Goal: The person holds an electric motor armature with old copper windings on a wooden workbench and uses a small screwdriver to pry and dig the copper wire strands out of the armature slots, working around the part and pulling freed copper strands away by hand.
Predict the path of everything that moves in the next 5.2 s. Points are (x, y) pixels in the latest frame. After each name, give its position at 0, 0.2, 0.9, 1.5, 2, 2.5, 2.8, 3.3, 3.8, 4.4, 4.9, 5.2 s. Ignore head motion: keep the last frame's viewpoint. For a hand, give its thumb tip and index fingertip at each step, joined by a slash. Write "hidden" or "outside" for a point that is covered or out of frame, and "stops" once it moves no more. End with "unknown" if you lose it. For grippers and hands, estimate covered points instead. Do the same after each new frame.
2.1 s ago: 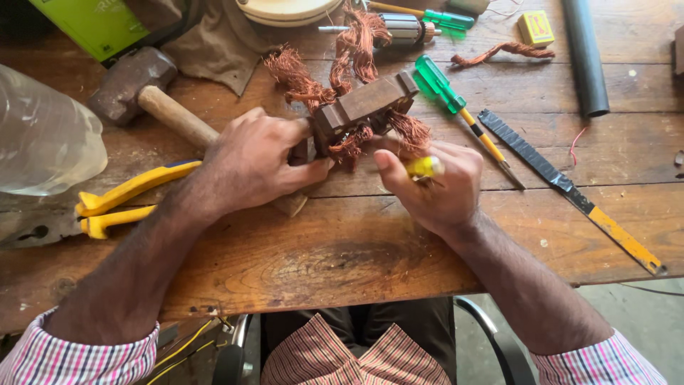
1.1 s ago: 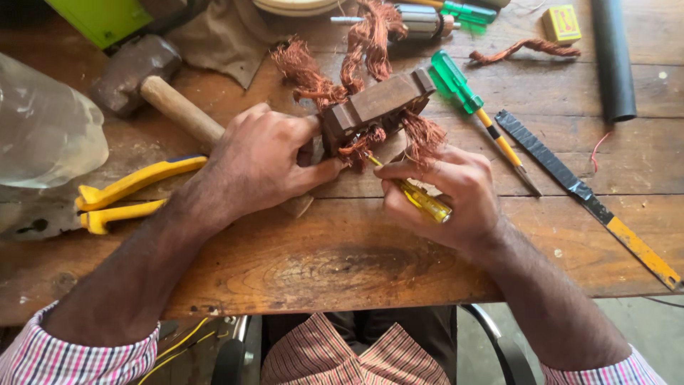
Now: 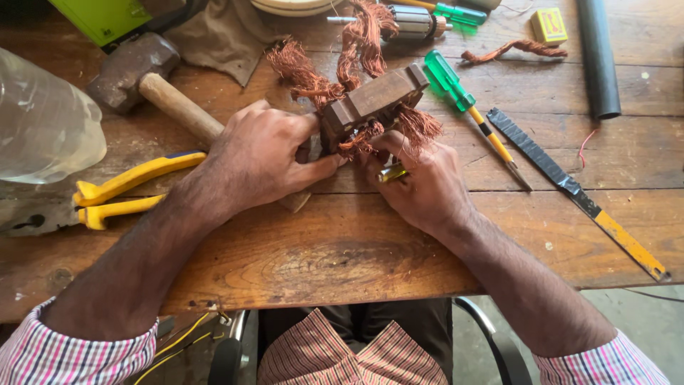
motor core with copper windings: (373, 105) (372, 104) (369, 106) (369, 106) (370, 107) (375, 105) (373, 104) (370, 90) (357, 102) (371, 106) (360, 101) (354, 125)
small yellow screwdriver: (391, 172) (388, 176) (385, 201) (387, 175) (382, 177) (399, 177) (440, 148) (447, 147) (437, 155) (437, 157) (436, 159) (465, 136)
left hand: (337, 165)/(303, 146) (337, 165)/(304, 146) (342, 165)/(316, 143) (337, 167)/(306, 144) (343, 167)/(314, 138) (324, 176)/(309, 133) (337, 165)/(316, 137) (334, 134)/(319, 102) (352, 136)/(338, 83) (344, 151)/(337, 102) (339, 129)/(327, 85) (342, 147)/(337, 101)
right hand: (367, 160)/(370, 145) (368, 166)/(369, 154) (361, 188)/(364, 161) (359, 161)/(378, 146) (361, 163)/(372, 148) (375, 159)/(380, 141) (410, 136)/(432, 131) (413, 129)/(435, 74) (406, 143)/(418, 103) (408, 144)/(418, 111) (411, 145)/(409, 116) (440, 110)/(445, 95)

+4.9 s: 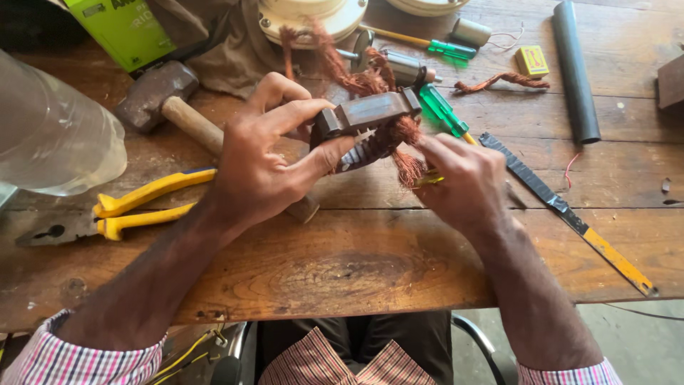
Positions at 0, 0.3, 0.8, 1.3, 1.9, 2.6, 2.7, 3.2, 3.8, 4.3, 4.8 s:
motor core with copper windings: (366, 123) (360, 143) (372, 141) (399, 117) (410, 116) (415, 123) stops
small yellow screwdriver: (433, 176) (459, 156) (434, 178) (430, 166) (438, 159) (438, 174) (442, 171) (484, 189) (451, 171) (447, 168) (441, 181)
left hand: (346, 146)/(337, 108) (349, 163)/(346, 122) (365, 161)/(359, 116) (410, 128)/(410, 83) (397, 104)/(369, 96) (381, 176)/(370, 139) (380, 175)/(371, 139) (377, 173)/(372, 142) (376, 173)/(372, 147) (382, 170)/(376, 146) (389, 170)/(383, 144)
right hand: (409, 164)/(408, 137) (436, 132)/(439, 120) (390, 178)/(397, 164) (397, 168)/(396, 164) (400, 161)/(418, 153) (404, 167)/(435, 182) (408, 162)/(427, 168) (493, 164)/(471, 144) (441, 156)/(436, 145) (438, 155)/(430, 147) (436, 174)/(433, 161)

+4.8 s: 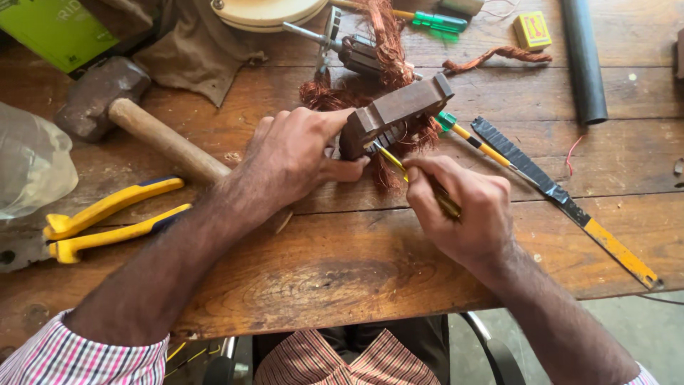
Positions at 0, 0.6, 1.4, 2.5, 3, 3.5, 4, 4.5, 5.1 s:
small yellow screwdriver: (421, 182) (421, 183) (426, 213) (430, 191) (423, 188) (436, 204) (448, 206) (434, 196) (435, 206)
left hand: (365, 170)/(357, 140) (361, 171)/(354, 141) (375, 170)/(351, 152) (384, 169)/(374, 123) (381, 171)/(370, 140) (380, 169)/(362, 147) (380, 172)/(367, 113) (378, 177)/(365, 133) (378, 174)/(355, 146)
right hand: (415, 174)/(413, 159) (408, 173)/(406, 156) (413, 204)/(409, 185) (418, 188)/(423, 162) (412, 187)/(408, 158) (423, 201)/(419, 176) (441, 200)/(445, 173) (421, 186)/(420, 159) (425, 199)/(424, 166)

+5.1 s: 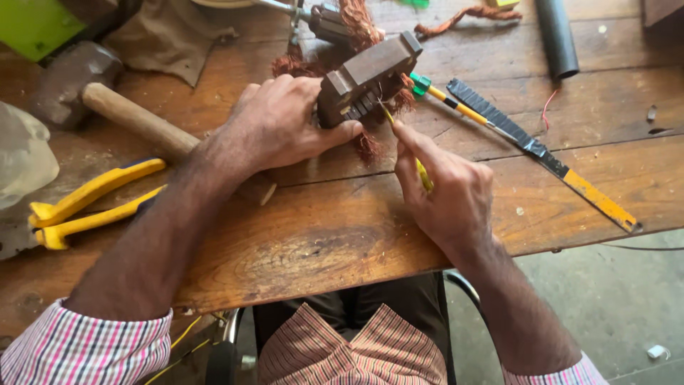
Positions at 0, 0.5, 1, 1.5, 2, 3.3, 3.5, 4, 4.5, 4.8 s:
small yellow screwdriver: (414, 158) (403, 141) (411, 162) (471, 98) (419, 92) (421, 96) (422, 94) (420, 96) (429, 97) (434, 94)
left hand: (356, 134)/(333, 111) (358, 136)/(340, 105) (357, 131)/(337, 112) (360, 135)/(341, 115) (357, 132)/(327, 118) (355, 135)/(340, 109) (356, 133)/(338, 107) (354, 135)/(335, 118) (356, 136)/(340, 91) (355, 135)/(344, 73)
right hand: (403, 153)/(399, 120) (394, 138)/(390, 114) (401, 159)/(400, 133) (436, 103)/(444, 79) (372, 103)/(387, 61) (383, 111)/(393, 70) (380, 106)/(394, 53) (386, 113)/(397, 67) (389, 106)/(412, 58) (394, 90)/(420, 54)

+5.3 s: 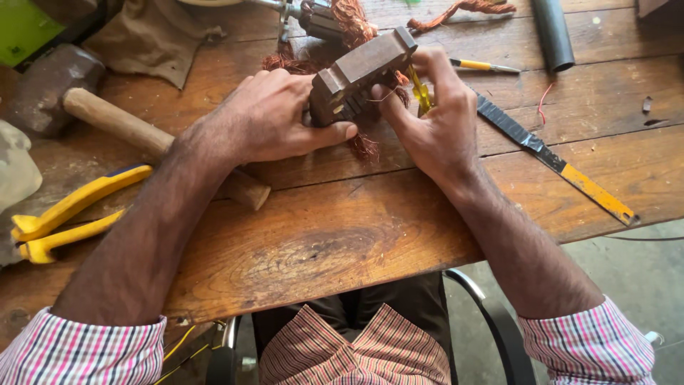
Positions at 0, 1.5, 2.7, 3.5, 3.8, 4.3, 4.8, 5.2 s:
small yellow screwdriver: (421, 92) (421, 93) (426, 90) (417, 142) (400, 141) (398, 136) (402, 135) (405, 137)
right hand: (376, 85)/(398, 64) (391, 90)/(403, 60) (391, 94)/(391, 77) (392, 116)/(391, 105) (373, 134)/(370, 108) (377, 133)/(371, 92) (375, 129)/(370, 108) (378, 135)/(374, 106)

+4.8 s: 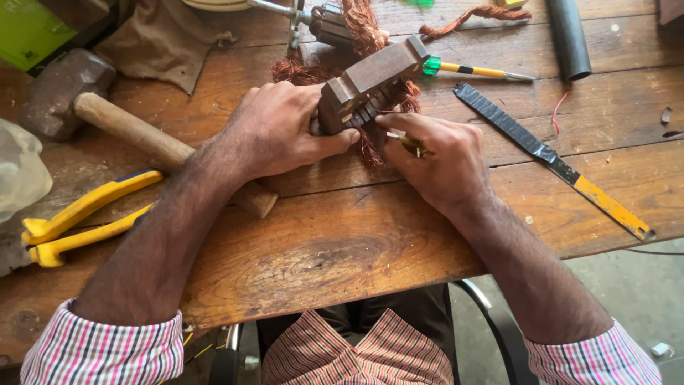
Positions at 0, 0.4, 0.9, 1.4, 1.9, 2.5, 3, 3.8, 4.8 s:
small yellow screwdriver: (411, 144) (414, 147) (430, 162) (449, 134) (396, 153) (388, 169) (385, 173) (387, 169) (395, 169)
left hand: (353, 142)/(332, 116) (354, 141)/(338, 108) (353, 143)/(338, 111) (349, 147)/(346, 98) (342, 146)/(342, 102) (340, 141)/(333, 110) (343, 144)/(337, 109) (344, 147)/(330, 120) (358, 136)/(344, 100)
right hand: (383, 138)/(380, 117) (386, 144)/(384, 115) (383, 152)/(399, 105) (421, 106)/(428, 106) (379, 147)/(384, 120) (370, 157)/(372, 126) (371, 163)/(367, 134) (370, 163)/(370, 137) (373, 156)/(372, 132)

